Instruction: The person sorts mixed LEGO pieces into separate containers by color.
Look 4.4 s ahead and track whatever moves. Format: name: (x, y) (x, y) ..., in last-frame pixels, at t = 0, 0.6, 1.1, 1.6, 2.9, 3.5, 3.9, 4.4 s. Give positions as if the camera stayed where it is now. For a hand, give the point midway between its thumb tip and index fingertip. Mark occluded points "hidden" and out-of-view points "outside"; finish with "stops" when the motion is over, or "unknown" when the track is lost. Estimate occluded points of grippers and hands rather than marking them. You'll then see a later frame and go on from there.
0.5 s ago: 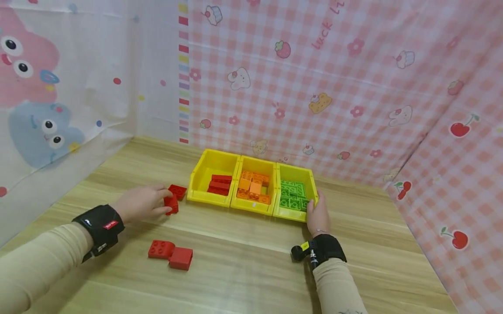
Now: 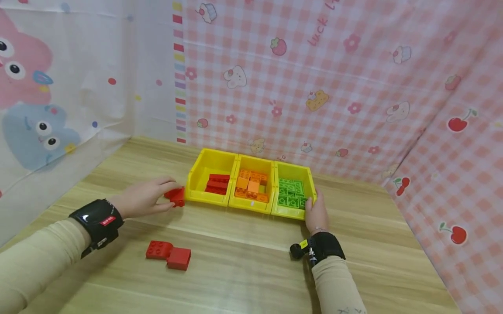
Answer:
red toy brick: (174, 196) (200, 182) (200, 186) stops
red toy brick: (159, 250) (159, 250) (159, 250) (159, 250) (159, 250) (186, 198) (222, 164) (227, 170)
left hand: (181, 196) (202, 181) (201, 185) (201, 183) (167, 246) (191, 199) (220, 167) (223, 169)

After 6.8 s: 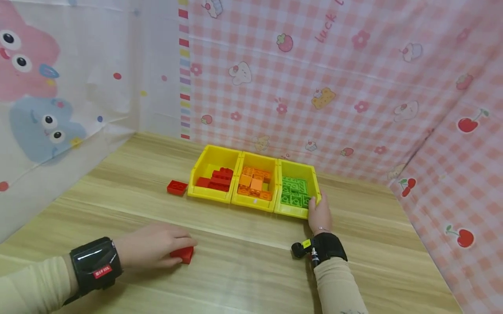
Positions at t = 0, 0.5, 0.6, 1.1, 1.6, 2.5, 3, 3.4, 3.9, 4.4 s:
red toy brick: (184, 254) (210, 205) (217, 184) hidden hidden (211, 173) stops
red toy brick: (177, 188) (177, 188) (177, 188) (177, 188) (177, 188) (177, 188) (177, 188) (180, 190) (173, 176) (218, 161)
left hand: (192, 249) (216, 202) (219, 186) (214, 162) (215, 167) (214, 167) (189, 170) (180, 187) (175, 176) (211, 161)

